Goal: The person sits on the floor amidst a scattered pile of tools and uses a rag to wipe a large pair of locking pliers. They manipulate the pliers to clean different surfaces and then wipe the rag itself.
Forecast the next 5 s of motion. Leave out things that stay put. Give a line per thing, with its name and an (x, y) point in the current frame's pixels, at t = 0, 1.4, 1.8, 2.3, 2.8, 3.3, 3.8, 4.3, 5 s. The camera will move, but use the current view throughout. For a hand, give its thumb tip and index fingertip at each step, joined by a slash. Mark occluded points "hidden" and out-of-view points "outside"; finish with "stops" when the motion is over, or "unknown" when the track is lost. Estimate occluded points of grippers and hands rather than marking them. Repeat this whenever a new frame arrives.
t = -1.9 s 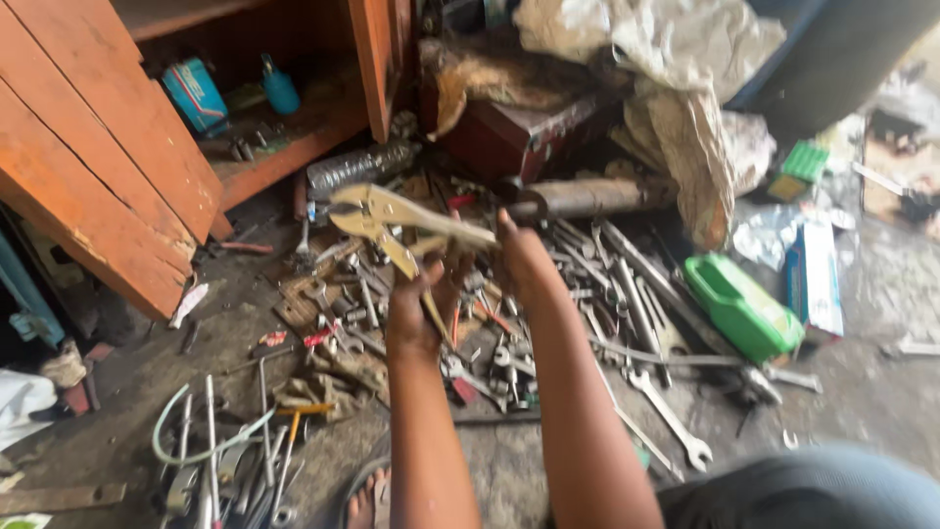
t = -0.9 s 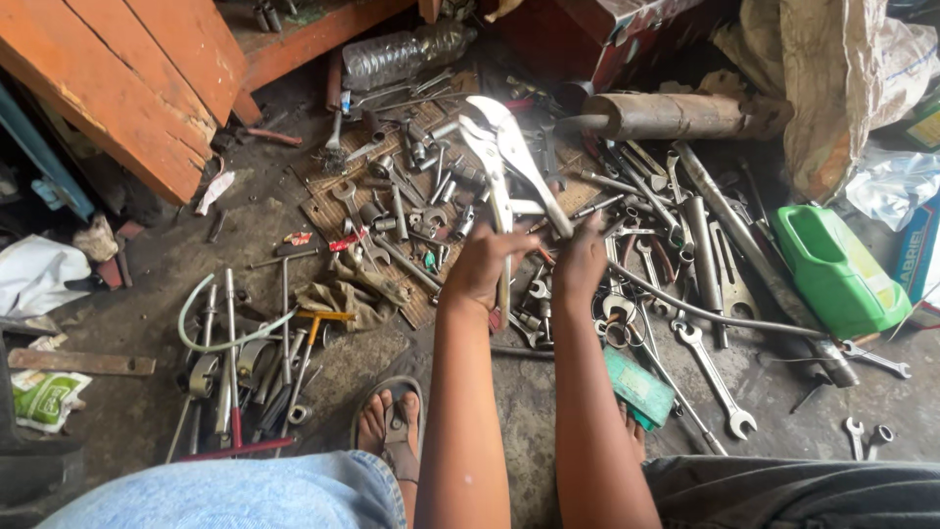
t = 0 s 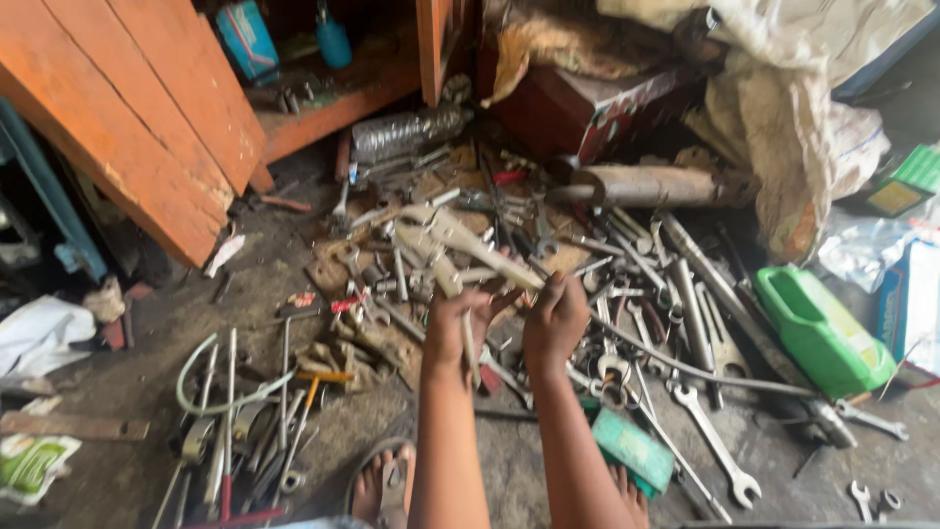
large silver locking pliers: (454, 242) (461, 235) (482, 233) (464, 238) (461, 233) (464, 217) (500, 211) (432, 218) (446, 223)
left hand: (479, 298)/(481, 242) (477, 290)/(474, 234) (497, 297)/(500, 245) (484, 298)/(472, 243) (481, 297)/(473, 231) (482, 285)/(487, 244) (499, 297)/(513, 237) (453, 273)/(445, 212) (473, 276)/(462, 239)
right hand: (559, 276)/(548, 292) (569, 270)/(544, 298) (539, 294)/(530, 315) (547, 291)/(531, 315) (568, 279)/(543, 313) (567, 285)/(532, 308) (517, 271)/(525, 304) (563, 269)/(548, 264) (556, 273)/(530, 302)

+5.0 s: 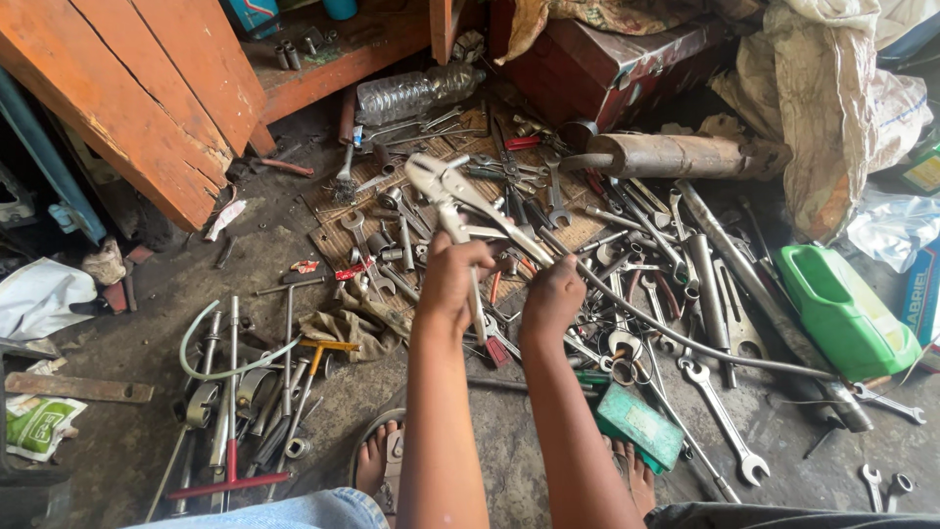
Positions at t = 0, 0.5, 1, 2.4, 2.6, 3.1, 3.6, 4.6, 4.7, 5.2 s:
large silver locking pliers: (460, 198) (461, 198) (477, 191) (502, 181) (532, 187) (479, 184) (466, 228) (455, 246) (460, 242) (451, 222)
left hand: (488, 255)/(477, 215) (483, 241)/(468, 233) (502, 248)/(494, 234) (530, 251)/(529, 203) (532, 266)/(548, 199) (509, 241)/(505, 183) (480, 257)/(469, 259) (479, 273)/(472, 267) (487, 275)/(476, 253) (472, 275)/(458, 215)
right hand: (576, 253)/(548, 283) (575, 250)/(560, 268) (545, 266)/(531, 285) (588, 248)/(558, 273) (536, 250)/(541, 278) (582, 245)/(551, 265) (567, 260)/(549, 287) (555, 263)/(540, 284) (551, 275)/(534, 299) (561, 248)/(543, 270)

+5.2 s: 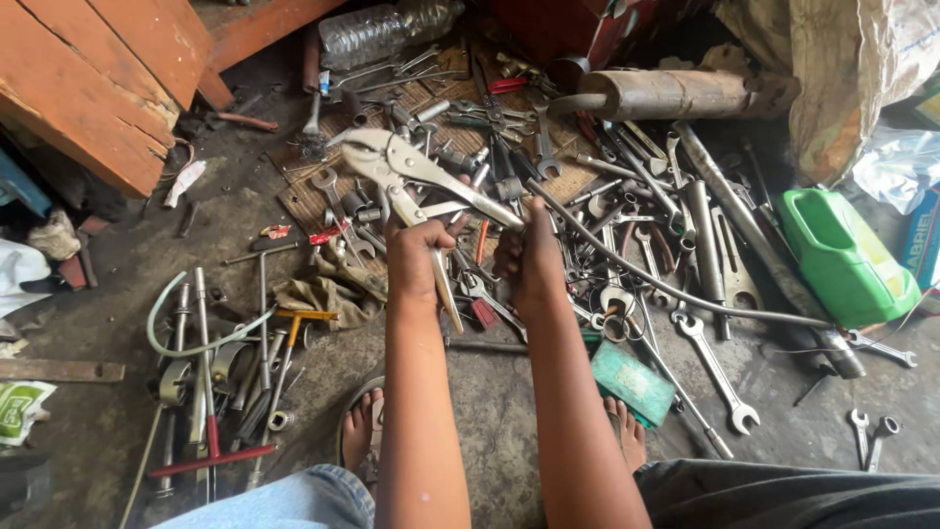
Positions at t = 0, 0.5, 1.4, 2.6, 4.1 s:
large silver locking pliers: (414, 176) (385, 169) (379, 172) (492, 96) outside
left hand: (440, 239)/(422, 168) (423, 223)/(401, 152) (424, 188)/(404, 150) (501, 157)/(475, 156) outside
right hand: (541, 202)/(521, 227) (568, 199)/(531, 208) (515, 191)/(481, 194) (563, 167)/(543, 214) (590, 142)/(582, 187)

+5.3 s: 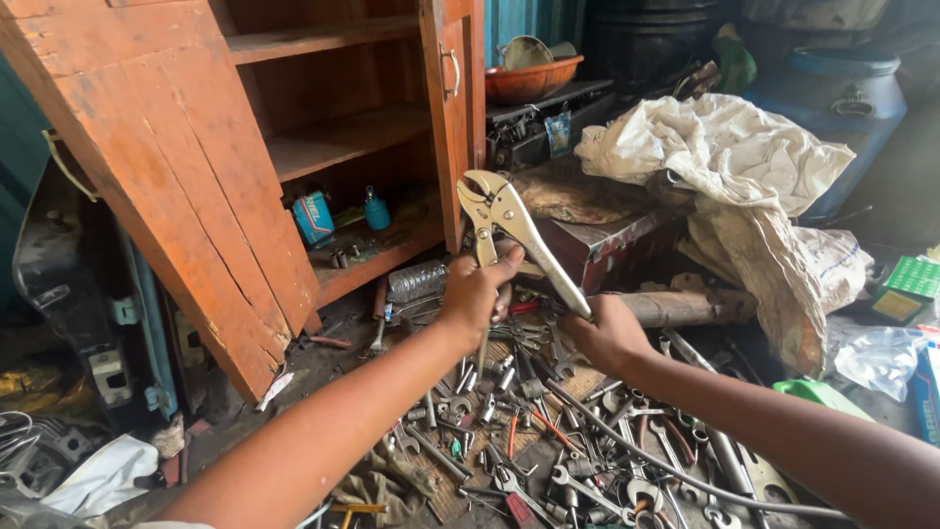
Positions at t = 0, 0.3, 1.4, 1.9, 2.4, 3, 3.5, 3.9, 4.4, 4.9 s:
large silver locking pliers: (508, 228) (520, 223) (510, 235) (504, 248) (520, 234) (508, 223) (546, 232) (559, 239) (526, 260) (535, 265)
left hand: (518, 254)/(521, 259) (526, 249)/(527, 264) (515, 256)/(527, 269) (500, 268)/(505, 283) (526, 264)/(521, 299) (509, 249)/(505, 265) (547, 270)/(542, 294) (554, 279)/(554, 301) (527, 287)/(523, 304) (535, 298)/(533, 318)
right hand: (566, 322)/(577, 338) (564, 343)/(564, 356) (559, 342)/(553, 353) (549, 373)/(534, 389) (538, 321)/(555, 347) (584, 342)/(551, 351) (580, 341)/(567, 332) (576, 345)/(574, 321) (582, 376)/(565, 378) (574, 377)/(566, 369)

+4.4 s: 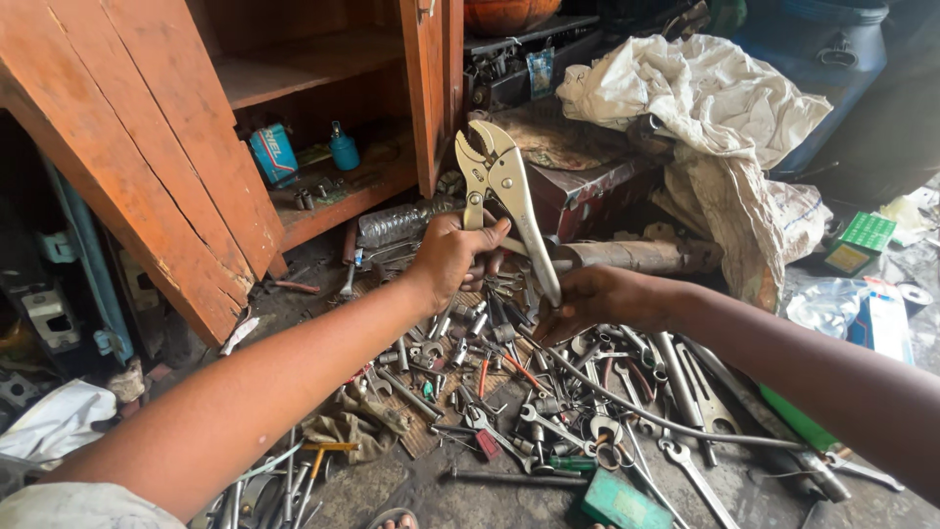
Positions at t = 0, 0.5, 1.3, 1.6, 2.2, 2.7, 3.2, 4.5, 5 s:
large silver locking pliers: (504, 194) (512, 201) (488, 199) (492, 196) (497, 199) (501, 217) (481, 191) (495, 190) (492, 179)
left hand: (504, 223)/(499, 242) (513, 236)/(509, 256) (490, 223)/(489, 240) (492, 226)/(487, 242) (501, 224)/(496, 246) (500, 247)/(495, 262) (489, 220)/(481, 240) (493, 225)/(486, 247) (500, 213)/(489, 234)
right hand: (559, 317)/(540, 318) (550, 318)/(541, 310) (545, 306)/(527, 306) (547, 311)/(538, 302) (553, 308)/(551, 303) (547, 334)/(551, 337) (535, 294)/(548, 284) (550, 314)/(538, 312) (547, 294)/(545, 290)

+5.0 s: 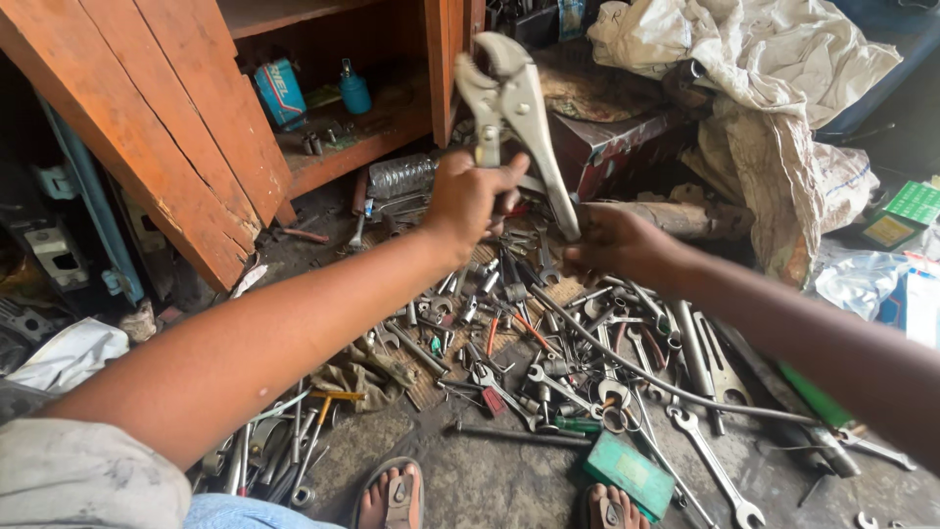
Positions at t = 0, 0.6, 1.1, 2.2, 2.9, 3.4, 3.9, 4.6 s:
large silver locking pliers: (517, 121) (519, 134) (523, 122) (545, 110) (522, 123) (514, 136) (485, 240) (464, 233)
left hand: (525, 159)/(512, 182) (529, 167)/(518, 192) (525, 158)/(522, 177) (554, 157)/(543, 189) (528, 154)/(522, 169) (528, 167)/(526, 166) (503, 273)/(501, 264) (486, 254)/(485, 259)
right hand: (569, 251)/(566, 247) (574, 272)/(571, 255) (570, 283)/(563, 312) (558, 219)/(571, 249) (537, 227)/(555, 247) (589, 193)/(586, 188) (625, 256)/(599, 297) (603, 245)/(582, 279)

